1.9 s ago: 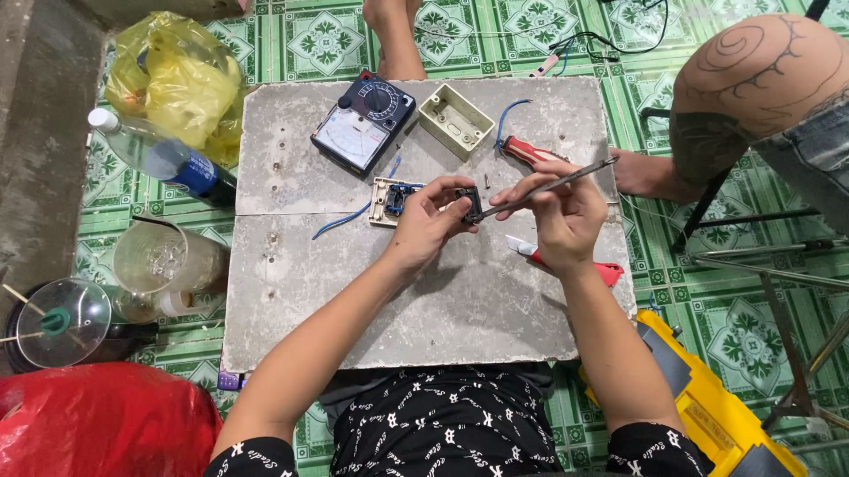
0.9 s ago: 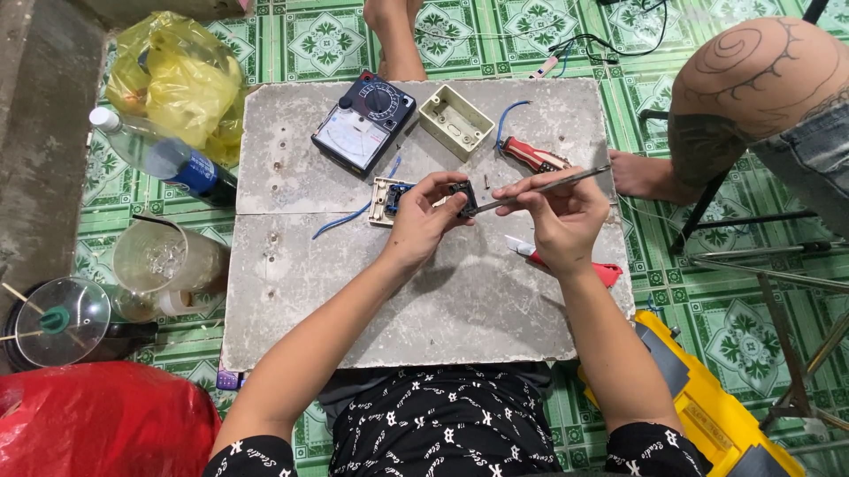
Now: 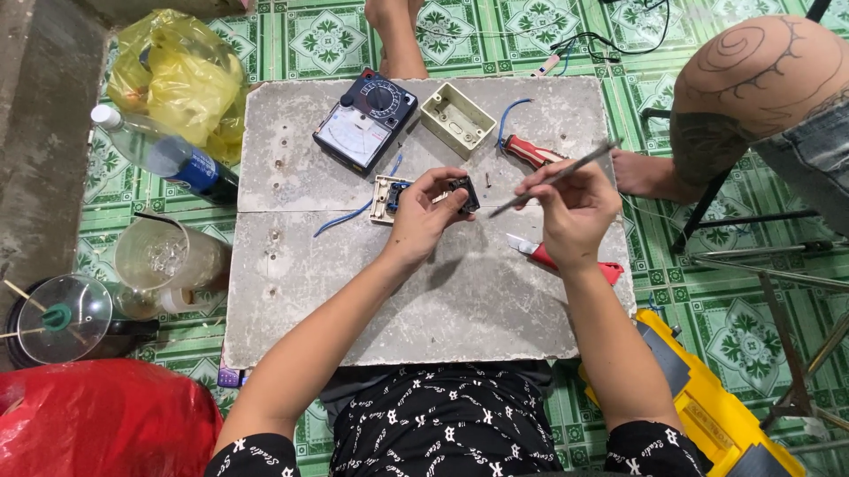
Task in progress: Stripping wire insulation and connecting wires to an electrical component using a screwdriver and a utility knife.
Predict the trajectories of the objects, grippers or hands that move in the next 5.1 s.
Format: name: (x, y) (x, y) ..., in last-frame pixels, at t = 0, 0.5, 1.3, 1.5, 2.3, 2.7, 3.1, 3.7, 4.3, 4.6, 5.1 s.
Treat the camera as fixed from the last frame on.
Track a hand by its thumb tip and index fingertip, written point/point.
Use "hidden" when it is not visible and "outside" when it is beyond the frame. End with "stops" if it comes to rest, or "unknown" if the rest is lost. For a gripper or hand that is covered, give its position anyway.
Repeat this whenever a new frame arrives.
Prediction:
long metal screwdriver shaft: (554, 178) (507, 200) hidden hidden (523, 229) stops
small black switch module: (463, 193) (457, 187) (462, 211) (467, 203) (446, 208) (442, 211) (444, 209) (444, 211) (443, 215) (436, 204) (432, 198)
white switch plate with blue wiring: (391, 199) (391, 199) (391, 199) (391, 199) (432, 214) (432, 215) (433, 216) stops
left hand: (466, 189)/(465, 170) (457, 181)/(456, 165) (481, 206)/(467, 162) (462, 188)/(456, 151) (429, 211)/(433, 200) (429, 207)/(435, 189) (432, 209)/(440, 190) (431, 216)/(439, 195) (429, 221)/(430, 208) stops
right hand: (528, 184)/(546, 172) (512, 213)/(510, 200) (464, 222)/(463, 186) (460, 225)/(466, 182) (450, 229)/(460, 201) (446, 233)/(450, 202) (448, 227)/(444, 198) (443, 232)/(443, 199) (445, 234)/(443, 206) (443, 228)/(438, 212) (451, 212)/(437, 210)

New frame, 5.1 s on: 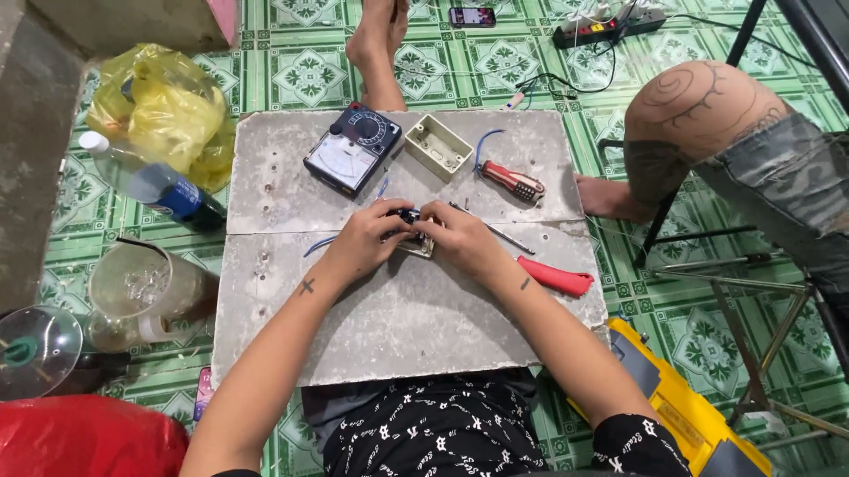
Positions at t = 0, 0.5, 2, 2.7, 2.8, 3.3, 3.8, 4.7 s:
small black switch module: (410, 216) (414, 227) (415, 231) (412, 230) (412, 231) (416, 234) (415, 244) (415, 262)
white switch plate with blue wiring: (410, 237) (410, 240) (412, 247) (406, 237) (406, 238) (408, 236) (407, 245) (402, 265)
left hand: (407, 232)/(406, 230) (404, 235)/(408, 221) (413, 226)/(410, 222) (396, 256)/(415, 206) (395, 257)/(417, 205) (415, 252)/(421, 197) (408, 262)/(416, 216) (389, 274)/(404, 226)
right hand: (429, 229)/(416, 226) (429, 223)/(413, 206) (426, 219)/(424, 217) (423, 258)/(425, 223) (424, 258)/(422, 221) (466, 217)/(452, 200) (481, 212)/(477, 207) (388, 188)/(385, 183)

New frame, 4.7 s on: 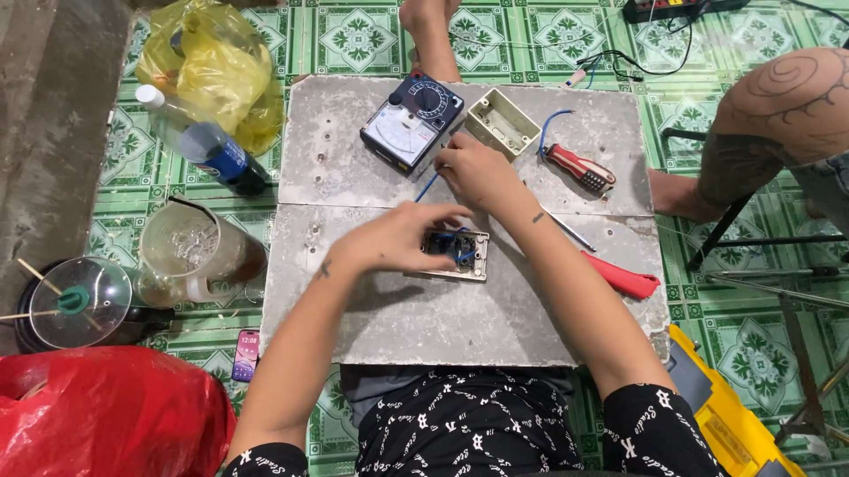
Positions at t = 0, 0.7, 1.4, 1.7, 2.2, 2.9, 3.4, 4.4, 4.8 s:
left hand: (450, 265)/(468, 216) (378, 175)/(390, 158) (388, 181)/(390, 178) (405, 187)/(407, 183) (422, 184)/(415, 181) (495, 183)/(495, 195) (497, 177)/(501, 184) (501, 190)/(502, 181) (497, 190)/(498, 194)
right hand: (445, 171)/(442, 166) (419, 177)/(410, 170) (415, 173)/(420, 169) (466, 185)/(472, 176) (542, 194)/(544, 188) (515, 192)/(512, 190) (515, 181)/(513, 179) (516, 179)/(512, 184) (527, 189)/(527, 187)

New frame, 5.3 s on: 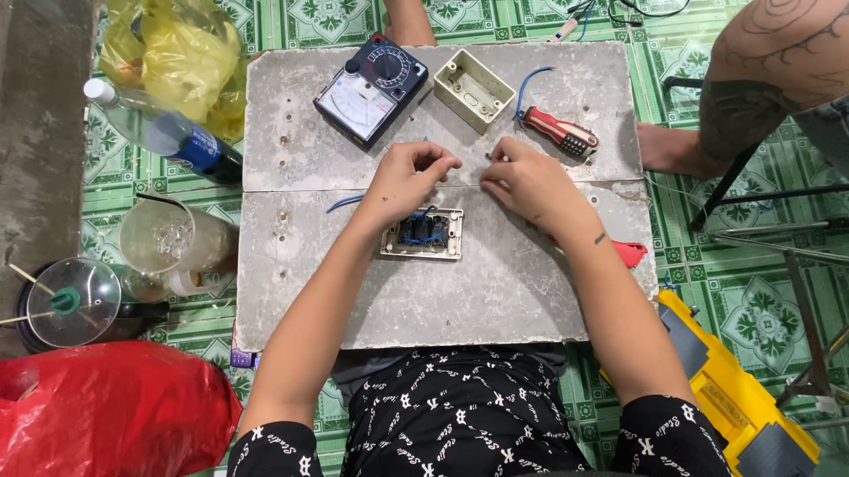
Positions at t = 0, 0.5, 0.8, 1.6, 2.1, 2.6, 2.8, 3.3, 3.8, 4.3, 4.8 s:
left hand: (451, 162)/(453, 169) (453, 165)/(456, 164) (454, 162)/(459, 162) (436, 203)/(438, 176) (428, 251)/(429, 210) stops
right hand: (489, 189)/(489, 181) (467, 163)/(461, 164) (468, 162)/(466, 163) (470, 203)/(471, 197) (456, 248)/(459, 241) (458, 245)/(456, 241) (459, 241)/(454, 236) (454, 251)/(446, 244) (460, 248)/(454, 241) (455, 251)/(451, 243) (472, 239)/(467, 232)

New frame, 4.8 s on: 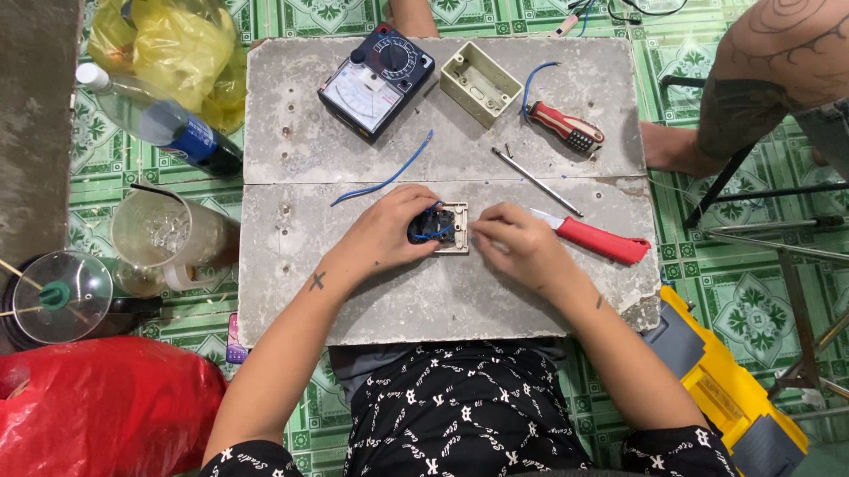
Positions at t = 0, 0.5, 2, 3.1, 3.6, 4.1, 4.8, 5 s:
right hand: (477, 236)/(473, 229) (421, 125)/(427, 116) (456, 239)/(455, 241) (455, 240)/(455, 242) stops

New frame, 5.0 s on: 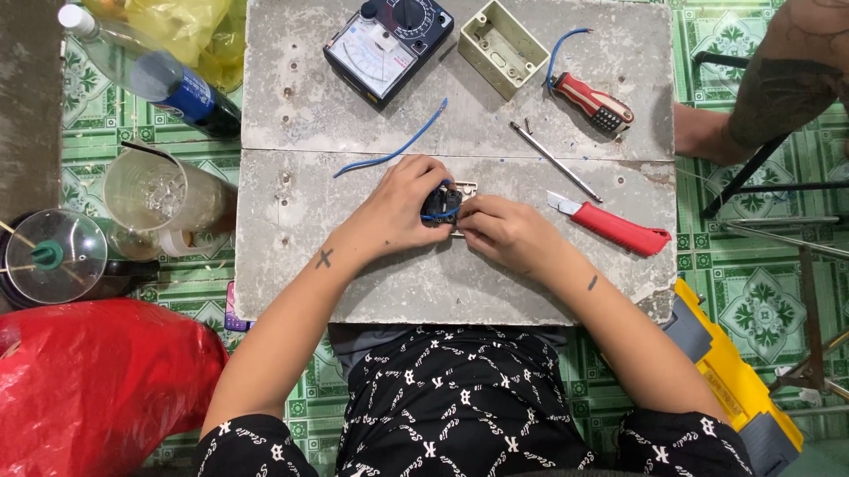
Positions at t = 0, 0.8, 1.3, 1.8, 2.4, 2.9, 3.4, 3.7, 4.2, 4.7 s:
long metal screwdriver shaft: (556, 162) (556, 162) (550, 162) (562, 136) (518, 158) (505, 182) stops
small black switch module: (452, 203) (452, 205) (458, 202) (469, 186) stops
white switch plate with blue wiring: (442, 207) (440, 208) (446, 205) (459, 188) stops
left hand: (444, 233)/(449, 188) (447, 234)/(450, 192) (454, 231)/(457, 189) (465, 213)/(471, 170) (471, 216)/(490, 145) (467, 212)/(490, 145) (469, 209)/(492, 148) (470, 213)/(491, 152) stops
right hand: (465, 228)/(466, 226) (471, 235)/(465, 233) (553, 173)/(556, 155) (567, 157)/(559, 142) (505, 169)/(496, 175) (492, 184)/(492, 183) (489, 186)/(486, 186) (490, 182)/(486, 180) (489, 183)/(487, 175) (478, 194)/(485, 182)

